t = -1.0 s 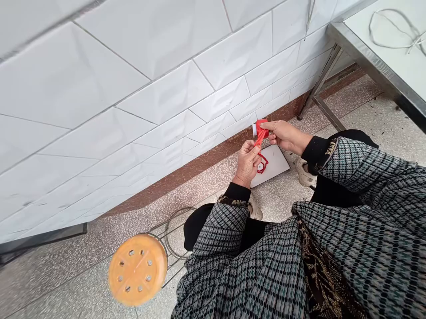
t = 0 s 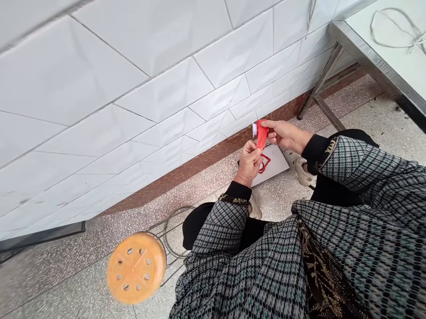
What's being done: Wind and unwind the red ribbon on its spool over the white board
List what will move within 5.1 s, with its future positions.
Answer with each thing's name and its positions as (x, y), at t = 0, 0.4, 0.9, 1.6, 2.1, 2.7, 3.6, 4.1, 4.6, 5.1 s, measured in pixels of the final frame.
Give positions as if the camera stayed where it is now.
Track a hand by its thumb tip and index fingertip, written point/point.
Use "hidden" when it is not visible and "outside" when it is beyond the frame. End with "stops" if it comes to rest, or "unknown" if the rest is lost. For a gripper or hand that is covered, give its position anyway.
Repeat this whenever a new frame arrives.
white spool wound with red ribbon: (260, 129) (260, 130) (261, 136) (257, 140) (258, 133) (259, 130) (254, 142) (217, 155) (201, 145) (210, 148)
left hand: (265, 148)/(253, 151) (267, 147)/(258, 150) (264, 145)/(254, 141) (264, 150)/(252, 131) (265, 142)/(258, 140) (262, 145)/(256, 144) (260, 154)/(245, 126) (231, 164)/(211, 145) (209, 149)/(197, 138) (218, 156)/(207, 142)
right hand: (259, 124)/(260, 127) (260, 125)/(262, 125) (260, 128)/(263, 128) (256, 129)/(258, 132) (257, 130)/(262, 133) (259, 125)/(262, 127) (251, 135)/(254, 134) (234, 135)/(235, 139) (263, 148)/(265, 148) (267, 147)/(264, 145)

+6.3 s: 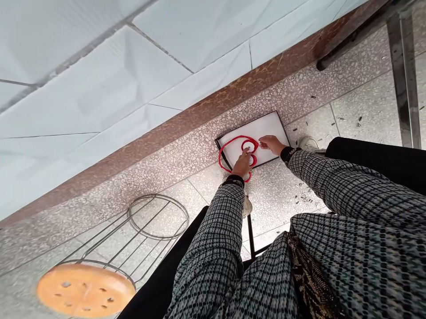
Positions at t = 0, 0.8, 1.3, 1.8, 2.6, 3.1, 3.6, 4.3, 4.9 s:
right hand: (260, 140)/(259, 141) (252, 146)/(254, 143) (258, 145)/(260, 147) (257, 141)/(257, 143) (260, 144)/(260, 146) (257, 143)/(256, 144) (261, 144)/(257, 147) (262, 147)/(259, 148) (258, 145)/(258, 147)

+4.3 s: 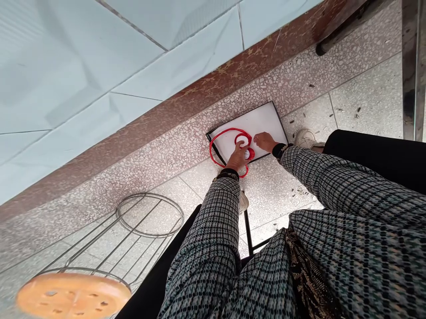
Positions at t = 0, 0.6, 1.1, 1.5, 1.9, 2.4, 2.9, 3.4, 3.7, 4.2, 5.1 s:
white spool wound with red ribbon: (250, 153) (250, 154) (251, 163) (242, 223) hidden hidden hidden hidden hidden hidden hidden
left hand: (249, 160)/(250, 147) (249, 161)/(250, 148) (251, 171)/(251, 155) (258, 254)/(240, 193) unknown
right hand: (257, 142)/(254, 142) (253, 139)/(252, 142) (258, 140)/(258, 144) (276, 185)/(275, 194) unknown

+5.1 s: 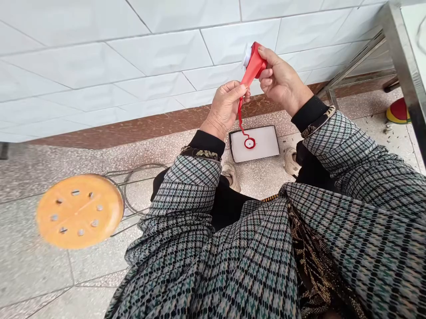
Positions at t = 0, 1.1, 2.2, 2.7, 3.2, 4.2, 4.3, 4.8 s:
white spool wound with red ribbon: (255, 58) (258, 49) (229, 107) (233, 132) (247, 145) stops
left hand: (247, 81)/(239, 90) (244, 90)/(235, 94) (221, 87)/(225, 101) (236, 125)/(235, 127) (252, 142)/(250, 138) (249, 141)/(247, 139) stops
right hand: (257, 47)/(260, 51) (260, 40)/(266, 47) (228, 116)/(231, 119) (259, 123)/(255, 128) (256, 137)/(255, 138) unknown

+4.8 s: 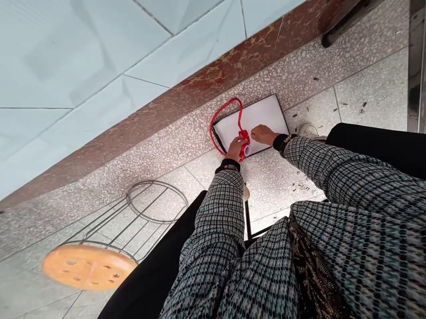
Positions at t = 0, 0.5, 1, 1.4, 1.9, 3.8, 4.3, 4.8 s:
right hand: (253, 135)/(252, 138) (253, 135)/(250, 134) (253, 134)/(251, 135) (251, 134)/(249, 136) (250, 134)/(248, 136) (255, 120)/(256, 128) unknown

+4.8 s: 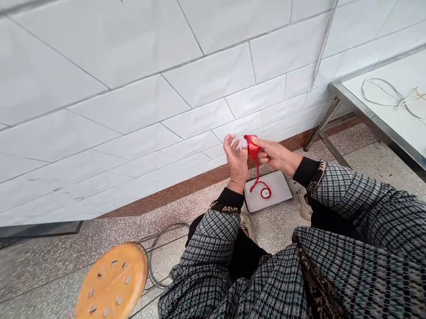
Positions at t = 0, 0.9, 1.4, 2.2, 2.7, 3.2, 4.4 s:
white spool wound with red ribbon: (249, 144) (254, 144) (257, 147) (257, 148) (257, 149) (260, 143) (261, 152)
left hand: (246, 147)/(236, 137) (261, 148)/(257, 157) (264, 157)/(265, 157) (265, 158)/(263, 160) (267, 160)/(266, 162) (265, 157)/(261, 167) (261, 162)/(254, 151)
right hand: (247, 138)/(253, 145) (249, 138)/(258, 148) (255, 140)/(259, 146) (255, 142)/(260, 149) unknown

